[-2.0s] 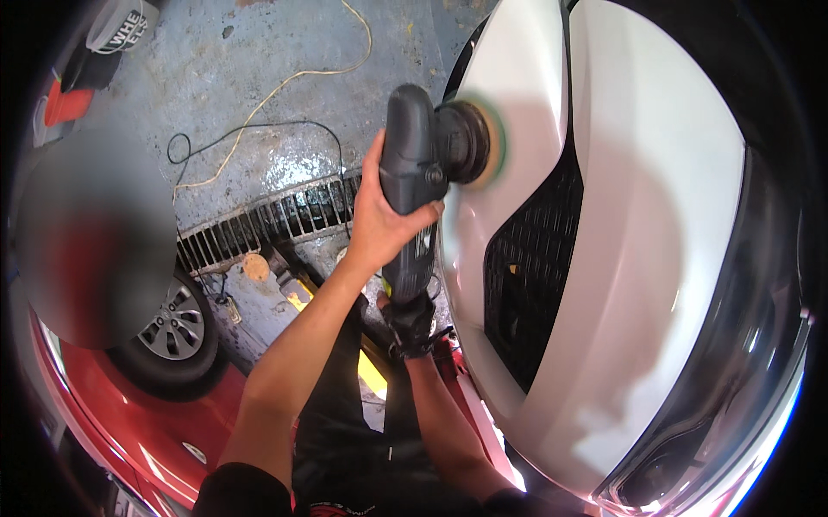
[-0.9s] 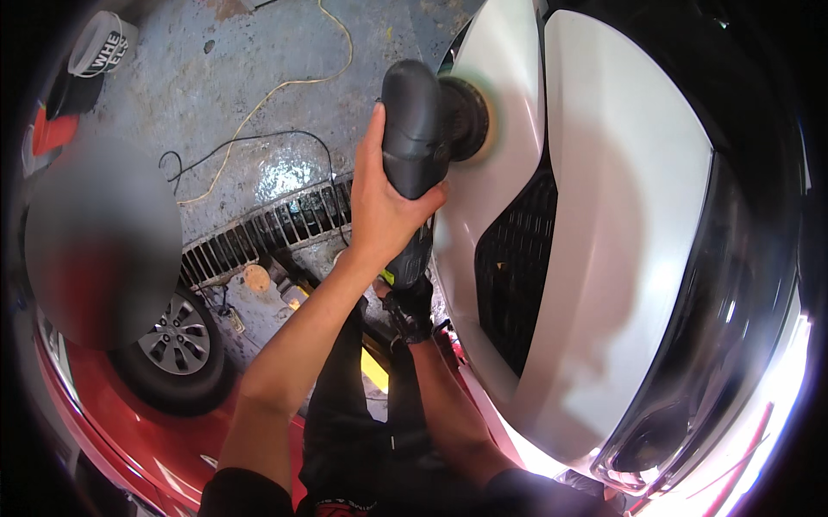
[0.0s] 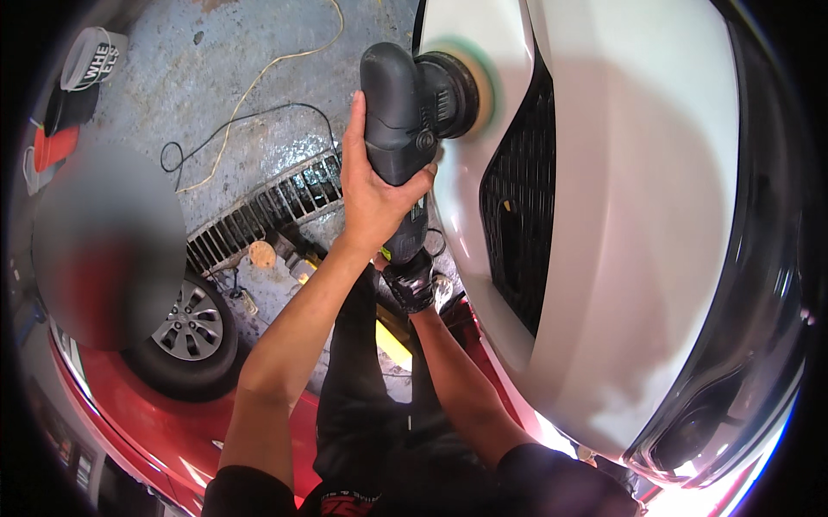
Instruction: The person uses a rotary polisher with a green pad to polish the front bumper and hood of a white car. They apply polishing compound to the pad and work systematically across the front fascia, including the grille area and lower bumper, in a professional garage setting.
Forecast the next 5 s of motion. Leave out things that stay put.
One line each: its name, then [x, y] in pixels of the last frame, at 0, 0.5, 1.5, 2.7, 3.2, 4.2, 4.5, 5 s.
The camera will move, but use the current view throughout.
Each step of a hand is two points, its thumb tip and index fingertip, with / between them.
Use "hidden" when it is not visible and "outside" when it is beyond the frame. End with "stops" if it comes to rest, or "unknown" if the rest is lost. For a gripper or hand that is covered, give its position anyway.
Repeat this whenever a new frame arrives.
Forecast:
black rotary polisher with green pad: [405, 149] [420, 232] [399, 303] [417, 336] [411, 350] [455, 393] [464, 393] [486, 370]
left hand: [421, 166]/[354, 93] [430, 256]/[379, 191] [404, 335]/[395, 258] [384, 361]/[427, 269] [392, 341]/[386, 323] [453, 409]/[423, 365] [455, 407]/[431, 370] [468, 361]/[465, 348]
right hand: [374, 256]/[386, 239] [375, 330]/[380, 316] [332, 396]/[333, 390] [302, 382]/[302, 370] [434, 420]/[444, 403] [455, 473]/[470, 450] [474, 465]/[484, 445] [511, 425]/[520, 419]

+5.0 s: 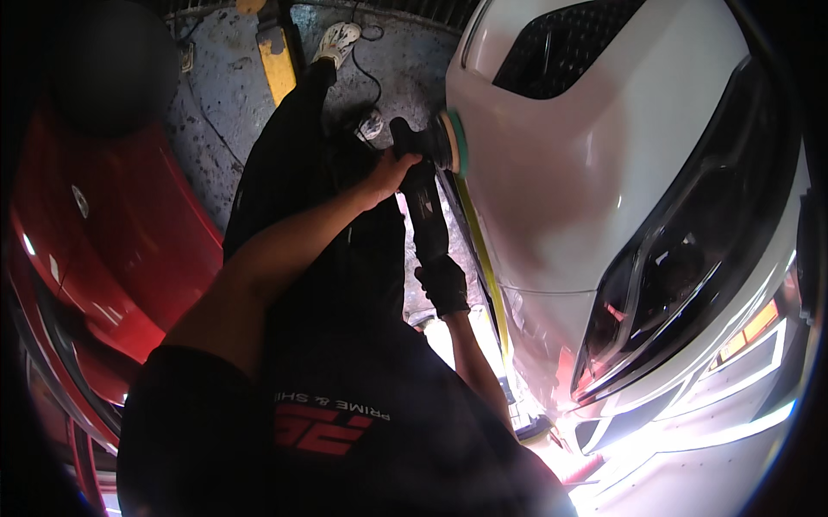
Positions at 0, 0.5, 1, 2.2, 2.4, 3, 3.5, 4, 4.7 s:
black rotary polisher with green pad: [422, 185] [419, 163] [431, 167] [415, 164] [406, 132] [439, 248] [477, 305] [443, 229] [464, 282]
left hand: [420, 154]/[412, 151] [425, 145]/[406, 120] [446, 174]/[407, 114] [410, 134]/[403, 124] [405, 101]/[398, 96] [438, 234]/[438, 222] [477, 317]/[471, 275] [437, 203]/[436, 193] [468, 288]/[453, 229]
right hand: [416, 271]/[425, 273] [403, 257]/[414, 252] [400, 273]/[411, 257] [396, 253]/[411, 244] [390, 210]/[406, 207] [446, 342]/[458, 335] [477, 393]/[484, 379] [440, 334]/[451, 320] [453, 364]/[461, 355]

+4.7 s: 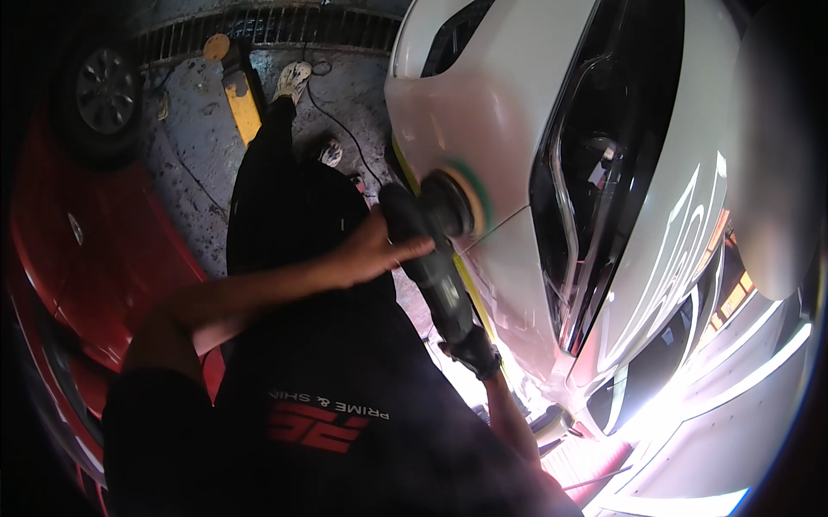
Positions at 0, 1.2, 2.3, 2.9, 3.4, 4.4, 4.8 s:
black rotary polisher with green pad: [430, 253] [420, 79] [401, 173] [400, 203] [430, 246] outside outside
left hand: [428, 242]/[408, 203] [451, 12]/outside [441, 149]/[384, 103] [421, 189]/[394, 166] [432, 231]/[410, 190] outside unknown
right hand: [439, 344]/[446, 335] [363, 232]/[374, 210] [392, 297]/[393, 280] [404, 306]/[408, 283] [422, 349]/[421, 329] outside outside

